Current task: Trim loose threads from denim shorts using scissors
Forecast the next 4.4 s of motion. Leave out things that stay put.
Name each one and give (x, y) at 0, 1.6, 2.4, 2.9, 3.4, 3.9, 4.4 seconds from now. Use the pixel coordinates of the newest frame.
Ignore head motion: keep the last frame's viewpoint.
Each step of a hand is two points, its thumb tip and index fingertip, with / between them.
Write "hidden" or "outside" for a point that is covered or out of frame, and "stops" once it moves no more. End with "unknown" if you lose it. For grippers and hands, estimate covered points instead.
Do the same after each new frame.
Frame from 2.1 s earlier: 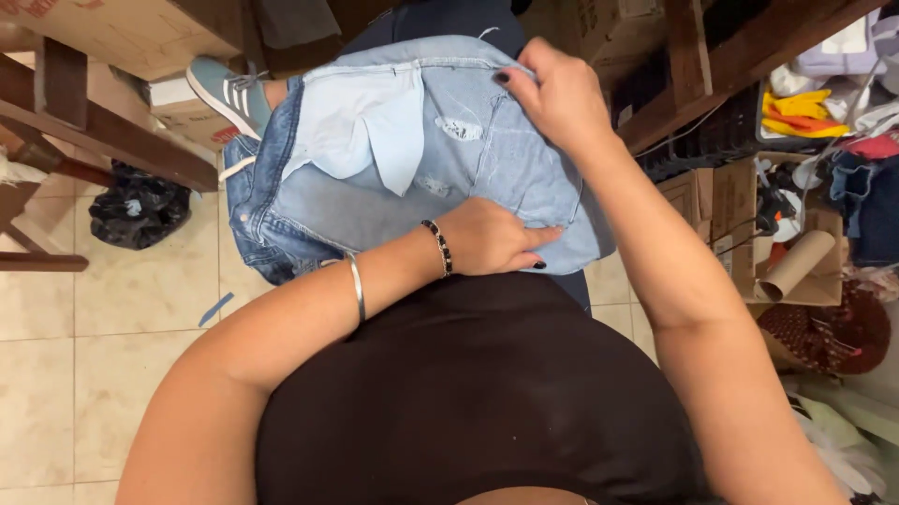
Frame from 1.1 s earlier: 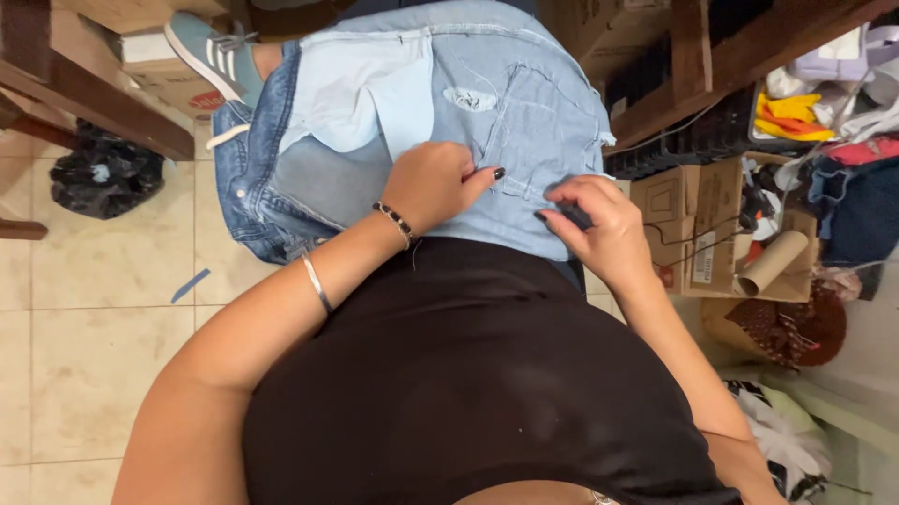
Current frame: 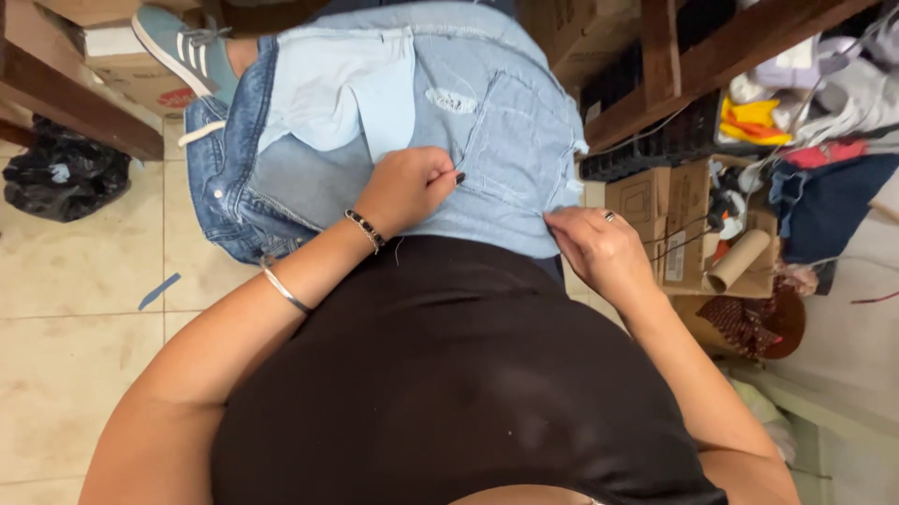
light blue denim shorts: (391, 126) (383, 129) (395, 152) (356, 156) (360, 147) stops
silver metal scissors: hidden hidden (610, 112) (492, 183) (499, 189) (501, 192) (494, 187)
left hand: (454, 180)/(448, 184) (445, 177)/(443, 178) (444, 201)/(433, 205) (431, 189)/(428, 193) stops

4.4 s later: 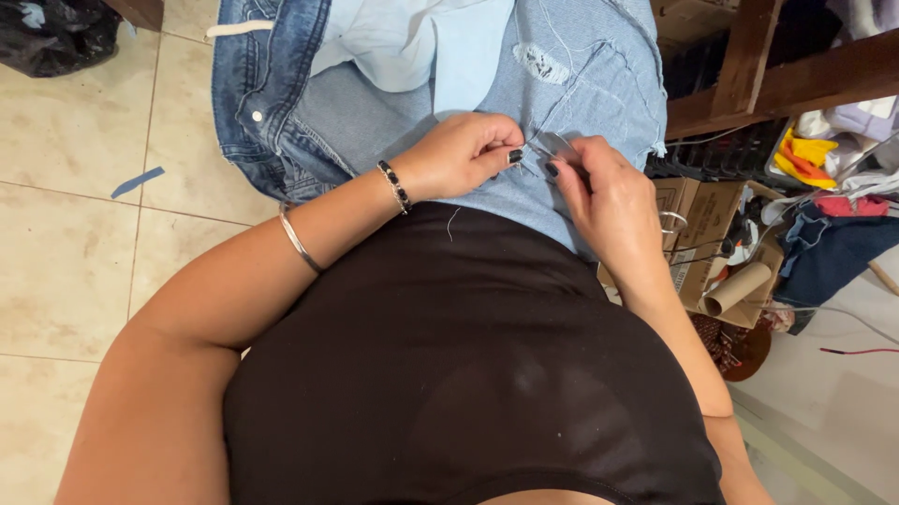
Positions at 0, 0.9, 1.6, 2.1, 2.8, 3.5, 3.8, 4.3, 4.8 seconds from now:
right hand: (554, 168)/(564, 159) (552, 175)/(559, 169) (545, 164)/(546, 142) (561, 160)/(550, 144) (563, 174)/(573, 178) stops

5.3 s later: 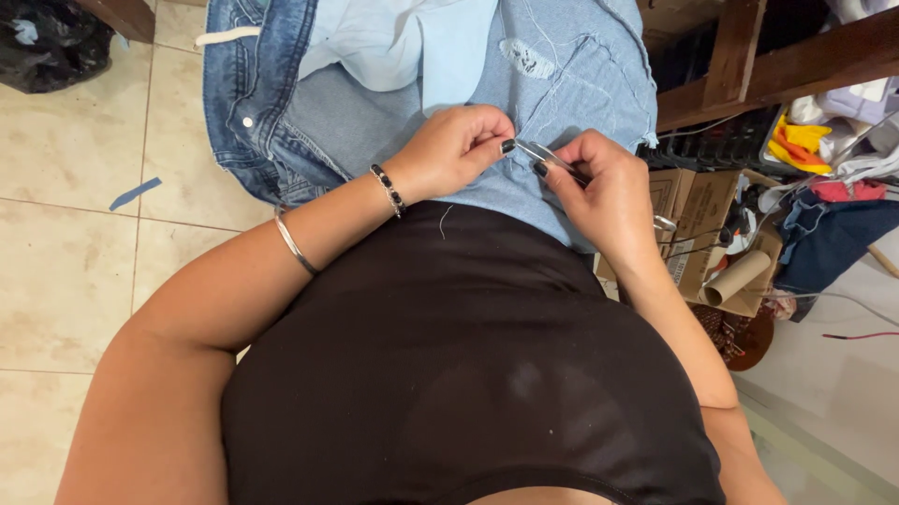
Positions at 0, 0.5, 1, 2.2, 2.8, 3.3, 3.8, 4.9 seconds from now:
light blue denim shorts: (434, 88) (433, 89) (431, 83) (435, 94) (531, 100) (523, 118) (522, 136) (509, 132)
silver metal scissors: (584, 178) (586, 172) (570, 158) (593, 177) (791, 174) (777, 85) (706, 260) (651, 206)
left hand: (504, 142)/(510, 146) (504, 144)/(507, 146) (500, 125)/(504, 135) (544, 49)/(621, 40) (593, 60)/(542, 55) (507, 111)/(457, 125) (522, 181)/(497, 66) (580, 259)/(563, 240)
right hand: (547, 169)/(552, 164) (547, 160)/(559, 157) (529, 152)/(532, 152) (565, 172)/(565, 158) (743, 174)/(752, 171) (728, 78)/(769, 32) (612, 257)/(601, 233) (609, 193)/(617, 190)

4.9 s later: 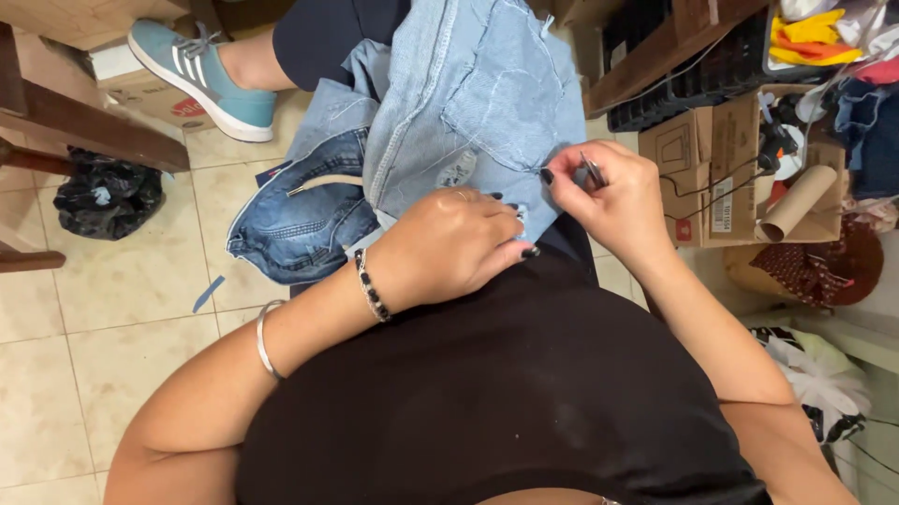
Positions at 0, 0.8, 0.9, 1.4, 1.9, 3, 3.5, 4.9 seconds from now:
light blue denim shorts: (428, 154) (418, 144) (415, 142) stops
silver metal scissors: (594, 174) (629, 208) (640, 222) (655, 202) (633, 246) (622, 234) (622, 227) (665, 180)
left hand: (523, 248)/(512, 234) (516, 139)/(513, 160) (516, 138)/(513, 160) (503, 143)/(514, 162) (498, 145)/(513, 159) (505, 141)/(530, 154) (503, 143)/(532, 154) (497, 145)/(520, 157)
right hand: (551, 174)/(555, 170) (630, 163)/(612, 180) (574, 216)/(577, 207) (674, 264)/(628, 226) (637, 316)/(650, 296) (632, 295)/(652, 279) (634, 288)/(659, 272) (647, 263)/(649, 236)

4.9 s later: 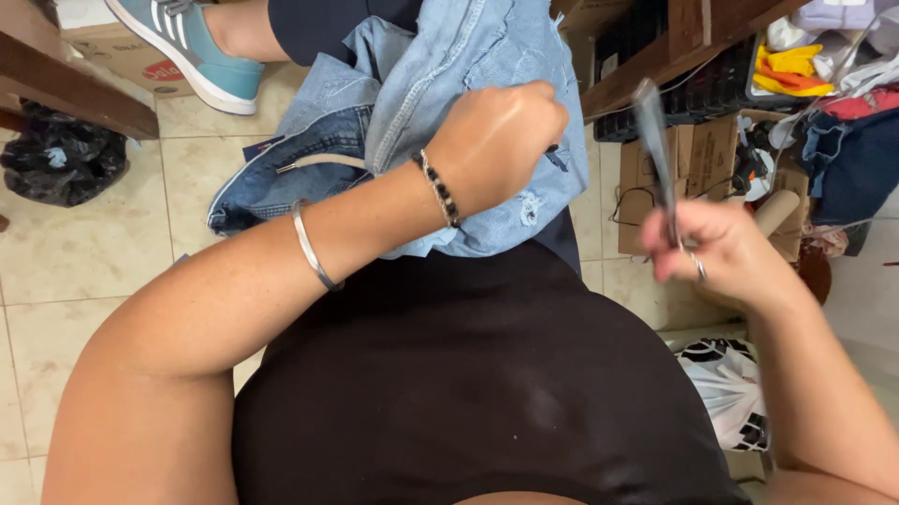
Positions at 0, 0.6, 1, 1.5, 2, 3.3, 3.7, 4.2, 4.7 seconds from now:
light blue denim shorts: (416, 129) (418, 137) (417, 136) (402, 128) (399, 133) (395, 134) (395, 133) stops
silver metal scissors: (666, 189) (562, 113) (594, 101) (605, 101) (617, 243) (609, 225) (612, 218) (657, 113) (555, 110)
left hand: (505, 139)/(528, 154) (514, 187)/(525, 181) (512, 187)/(508, 191) (518, 146)/(521, 167) (506, 131)/(521, 152) (506, 122)/(523, 146) (506, 122)/(525, 145) (518, 135)/(524, 152) (500, 170)/(502, 168)
right hand: (642, 269)/(646, 243) (544, 165)/(551, 157) (554, 163)/(557, 154) (561, 166)/(564, 161) (623, 306)/(621, 279) (609, 290)/(636, 271) (604, 275)/(640, 261) (599, 187)/(615, 168) (533, 154)/(549, 153)

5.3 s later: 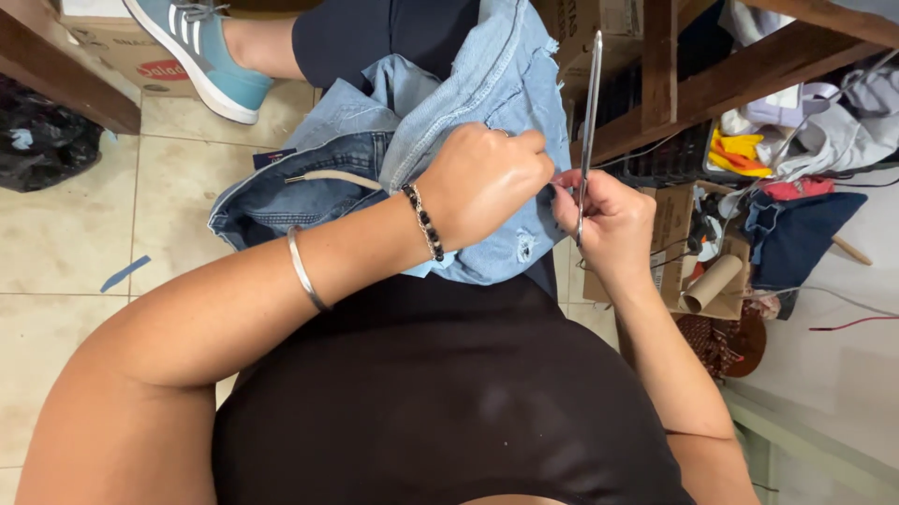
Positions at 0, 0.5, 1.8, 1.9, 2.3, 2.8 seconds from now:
silver metal scissors: (587, 140) (585, 266) (592, 243) (591, 243) (591, 244) (529, 143)
left hand: (522, 166)/(522, 186) (521, 149)/(518, 174) (535, 144)/(523, 169) (534, 143)/(522, 169) (526, 140)/(515, 168) (515, 234)/(496, 214)
right hand: (556, 189)/(560, 186) (591, 338)/(601, 313) (584, 304)/(609, 285) (585, 300)/(609, 283) (591, 304)/(615, 289) (520, 200)/(547, 205)

